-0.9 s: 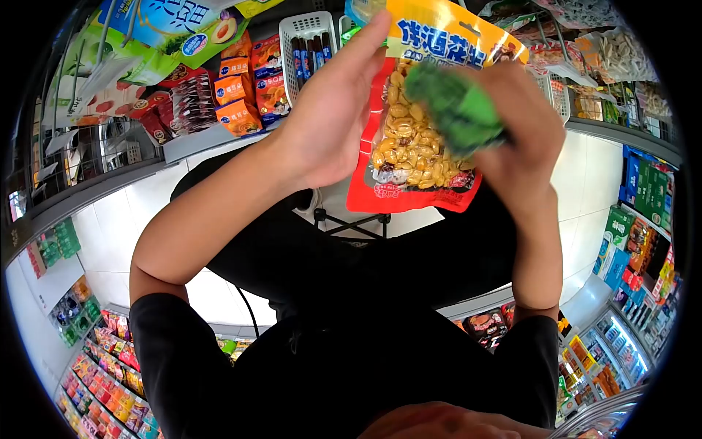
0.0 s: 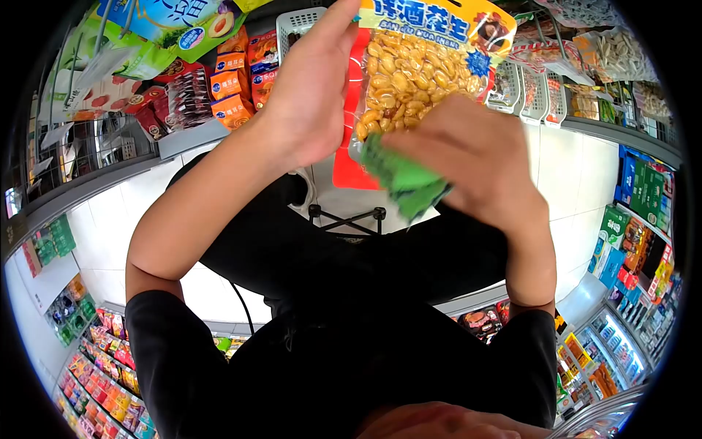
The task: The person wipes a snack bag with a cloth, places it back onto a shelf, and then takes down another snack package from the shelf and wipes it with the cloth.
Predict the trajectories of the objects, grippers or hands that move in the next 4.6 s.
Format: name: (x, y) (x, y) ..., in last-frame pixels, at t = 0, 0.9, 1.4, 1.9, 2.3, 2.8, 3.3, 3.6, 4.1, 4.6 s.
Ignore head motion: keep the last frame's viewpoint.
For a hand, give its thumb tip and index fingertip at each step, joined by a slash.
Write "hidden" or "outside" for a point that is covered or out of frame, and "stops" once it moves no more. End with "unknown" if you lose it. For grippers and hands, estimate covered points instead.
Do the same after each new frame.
red and yellow peanut bag: (417, 93) (405, 79) (419, 106) (400, 68) (413, 97) (407, 104) (402, 81) (407, 95) (412, 106) (408, 102)
green cleaning cloth: (406, 178) (407, 200) (505, 88) (423, 196) (501, 92) (468, 164) (481, 178) (513, 120) (537, 100) (502, 146)
left hand: outside/(447, 16) outside outside/(433, 15) outside outside/(421, 7) outside/(416, 11) outside/(409, 2) outside/(412, 9) stops
right hand: (424, 162)/(409, 142) (426, 184)/(406, 163) (482, 83)/(506, 62) (445, 180)/(429, 164) (487, 85)/(511, 71) (466, 168)/(459, 125) (482, 178)/(482, 142) (491, 125)/(509, 95) (514, 89)/(534, 70) (490, 153)/(495, 120)

